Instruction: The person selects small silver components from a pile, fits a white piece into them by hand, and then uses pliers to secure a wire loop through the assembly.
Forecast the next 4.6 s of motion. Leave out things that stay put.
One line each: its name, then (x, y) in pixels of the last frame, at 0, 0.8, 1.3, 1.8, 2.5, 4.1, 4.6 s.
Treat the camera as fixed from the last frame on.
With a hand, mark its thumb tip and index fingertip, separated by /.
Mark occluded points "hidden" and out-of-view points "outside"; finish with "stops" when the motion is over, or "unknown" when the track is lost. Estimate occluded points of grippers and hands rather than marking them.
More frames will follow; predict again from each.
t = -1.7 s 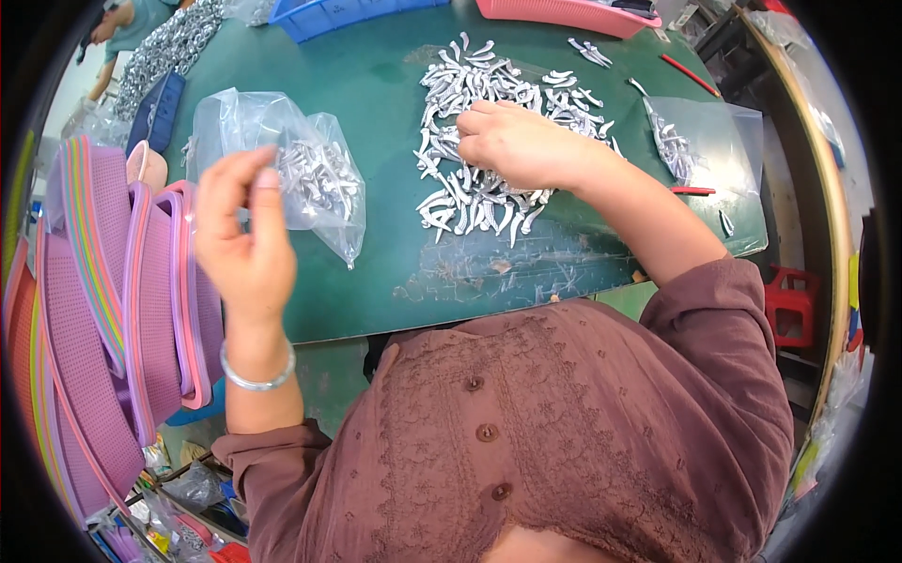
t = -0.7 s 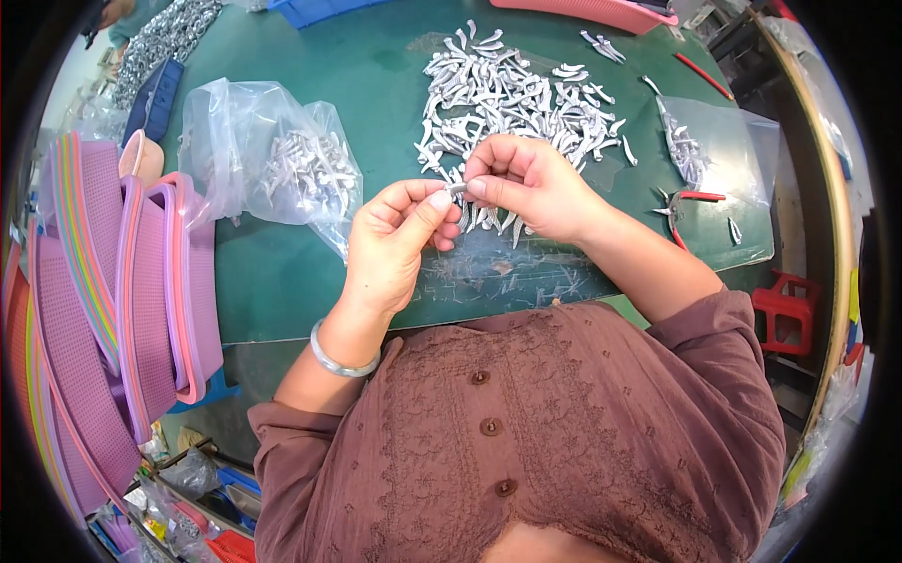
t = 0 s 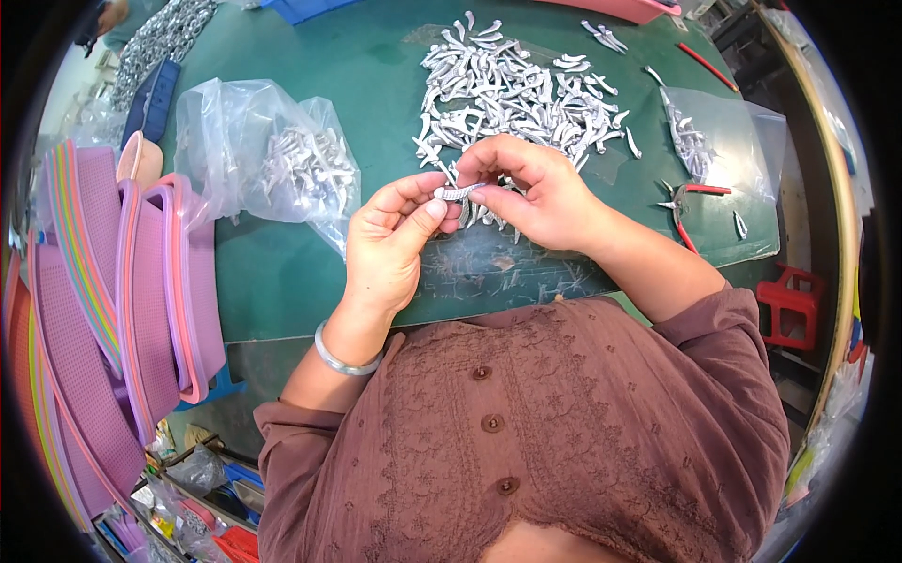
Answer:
curved silver metal piece: (455, 193) (449, 193) (448, 194) (450, 191) (415, 192) hidden hidden
left hand: (440, 203)/(440, 175) (427, 201)/(430, 176) (432, 205)/(433, 178) (433, 207)/(426, 170) (393, 193)/(409, 173) (433, 204)/(448, 197) (432, 198)/(445, 195)

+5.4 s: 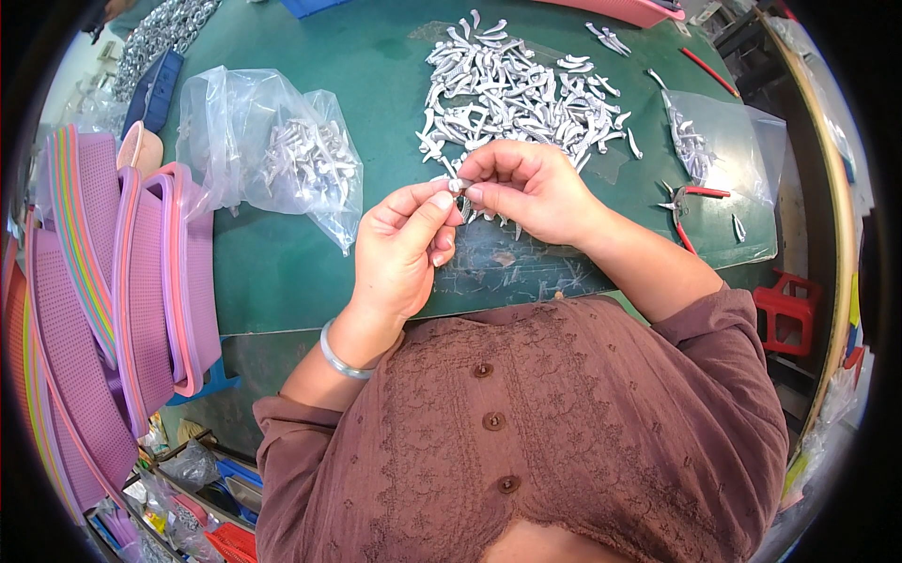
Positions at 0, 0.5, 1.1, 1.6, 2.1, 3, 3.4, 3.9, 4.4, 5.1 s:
curved silver metal piece: (458, 186) (459, 186) (522, 150) (757, 159) hidden hidden hidden hidden hidden hidden
curved silver metal piece: hidden hidden hidden hidden hidden hidden (479, 158) (479, 174) (480, 175) (464, 174)
left hand: (438, 196)/(453, 186) (440, 194)/(451, 187) (425, 190)/(442, 184) (418, 196)/(436, 191) (246, 197)/(269, 169) (256, 154)/(255, 127) (467, 187)/(473, 171) unknown

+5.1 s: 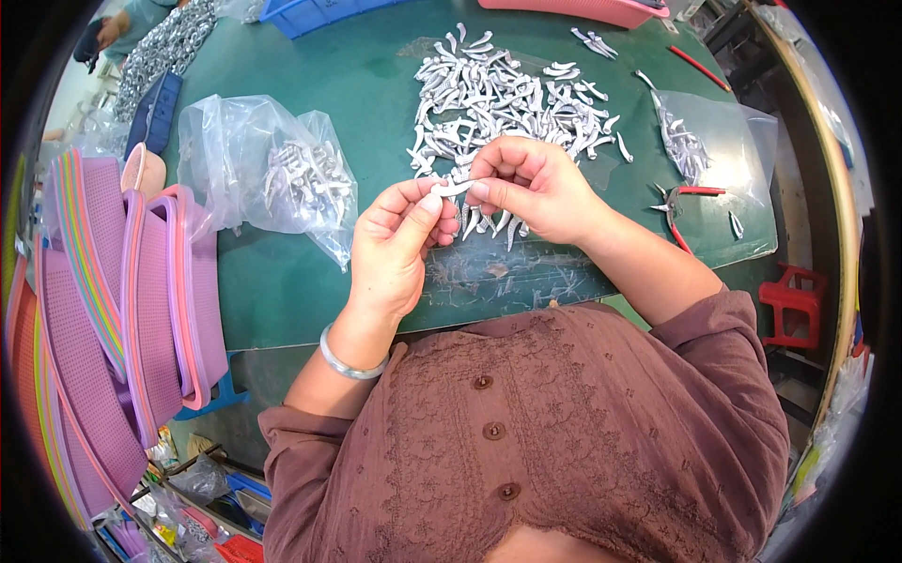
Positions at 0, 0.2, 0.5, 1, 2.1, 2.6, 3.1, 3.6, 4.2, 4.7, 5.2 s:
curved silver metal piece: (452, 189) (452, 191) (450, 190) (449, 190) (483, 301) (527, 344) (521, 324) (495, 269) (411, 214) (410, 200) hidden
left hand: (431, 196)/(441, 187) (431, 198)/(438, 182) (424, 196)/(434, 182) (422, 195)/(433, 182) (481, 294)/(489, 276) (530, 334)/(537, 315) (520, 315)/(524, 295) (497, 284)/(477, 229) (414, 214)/(413, 189) (429, 194)/(435, 179) (457, 173)/(457, 155)
right hand: (477, 187)/(477, 183) (479, 185)/(477, 185) (481, 184)/(468, 183) (481, 182)/(466, 184) (575, 274)/(574, 264) (561, 269)/(565, 264) (557, 272)/(563, 267) (568, 265)/(567, 255) (511, 177)/(498, 168) (476, 172)/(473, 169) (477, 158)/(467, 159)

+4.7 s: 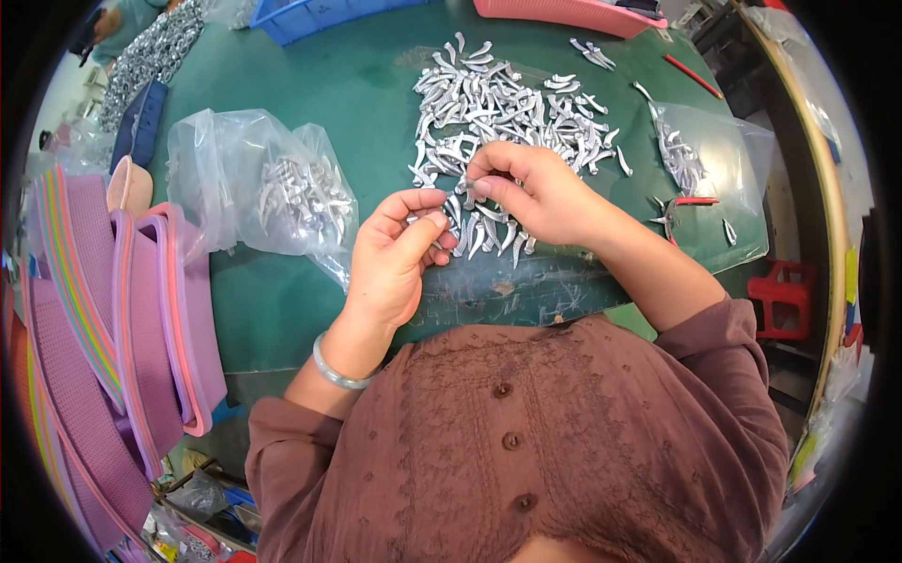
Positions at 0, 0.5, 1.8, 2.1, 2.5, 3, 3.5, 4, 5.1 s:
curved silver metal piece: (414, 220) hidden hidden hidden hidden (430, 198) hidden hidden hidden
curved silver metal piece: (469, 193) (472, 176) (469, 182) (470, 184) (469, 184) (434, 183) (436, 201) (438, 218) hidden
curved silver metal piece: hidden hidden hidden hidden hidden hidden hidden (496, 213) (478, 187)
left hand: (434, 214)/(440, 198) (464, 193)/(463, 174) (448, 185)/(457, 167) (445, 185)/(454, 167) (444, 187)/(451, 168) (411, 176)/(426, 162) (432, 185)/(441, 175) (437, 187)/(449, 177) (456, 193)/(467, 189)
right hand: (482, 190)/(478, 187) (484, 178)/(473, 178) (496, 185)/(479, 163) (502, 186)/(478, 159) (505, 184)/(477, 159) (499, 204)/(487, 184) (506, 212)/(508, 209) (513, 207)/(509, 200) (502, 190)/(497, 179)

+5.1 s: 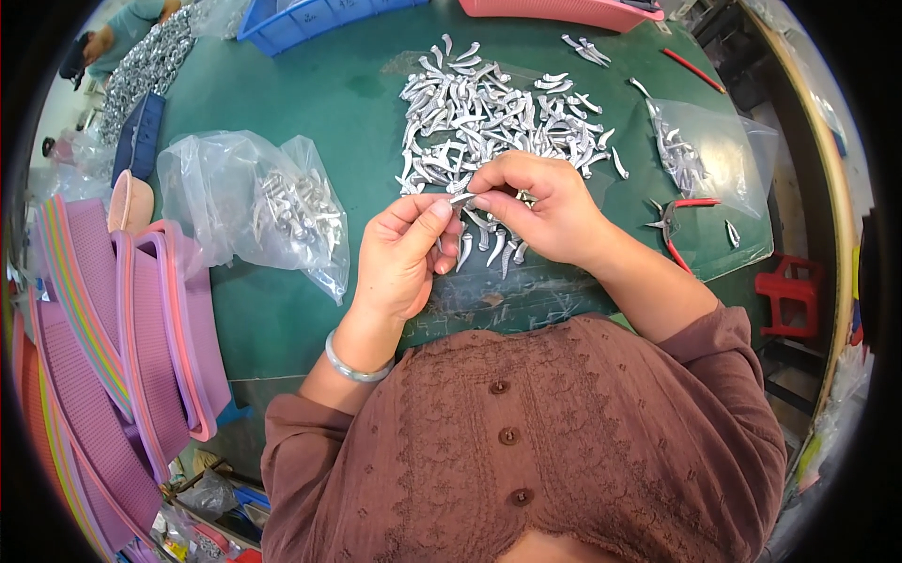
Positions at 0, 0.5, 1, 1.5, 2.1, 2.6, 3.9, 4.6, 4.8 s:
curved silver metal piece: (462, 198) (458, 197) (455, 196) (409, 209) hidden hidden hidden hidden hidden
curved silver metal piece: hidden hidden hidden hidden (472, 176) (468, 186) (456, 194) stops
left hand: (440, 205)/(451, 200) (436, 204)/(442, 186) (426, 200)/(435, 185) (387, 192)/(406, 182) (426, 204)/(441, 201) (438, 201)/(459, 209) (436, 204)/(440, 192) (452, 208)/(448, 191) (457, 208)/(451, 189)
right hand: (487, 200)/(482, 189) (485, 196)/(469, 168) (493, 190)/(464, 163) (487, 235)/(490, 218) (486, 181)/(478, 168) (483, 178)/(484, 170) (479, 199)/(484, 195) (472, 207)/(478, 203) (471, 209)/(477, 204)

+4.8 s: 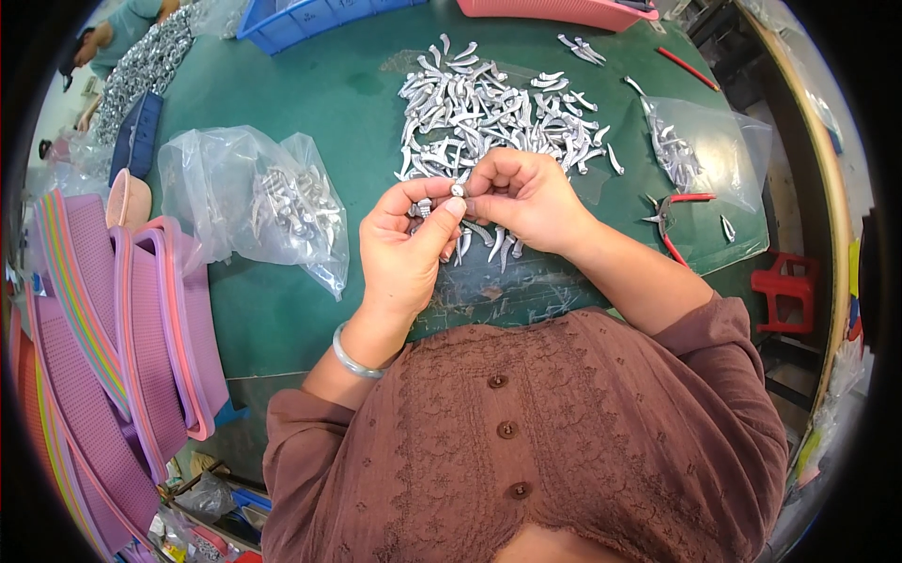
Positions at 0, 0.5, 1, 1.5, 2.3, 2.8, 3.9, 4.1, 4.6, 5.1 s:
handful of silver metal pieces: hidden hidden hidden hidden hidden hidden (165, 447) (172, 447) (317, 408) (757, 164)
left hand: (456, 203)/(451, 184) (461, 208)/(454, 185) (462, 208)/(457, 186) (448, 202)/(450, 183) (195, 196)/(203, 175) (218, 461)/(224, 450) (158, 454)/(148, 446) (153, 441)/(156, 447) (307, 367)/(319, 375) (776, 174)/(772, 174)
right hand: (470, 204)/(476, 198) (473, 201)/(478, 197) (477, 197)/(480, 191) (479, 199)/(481, 194) (490, 180)/(492, 174) (502, 140)/(486, 122) (525, 181)/(509, 157) (546, 205)/(537, 174) (703, 220)/(713, 183) (723, 202)/(721, 186)

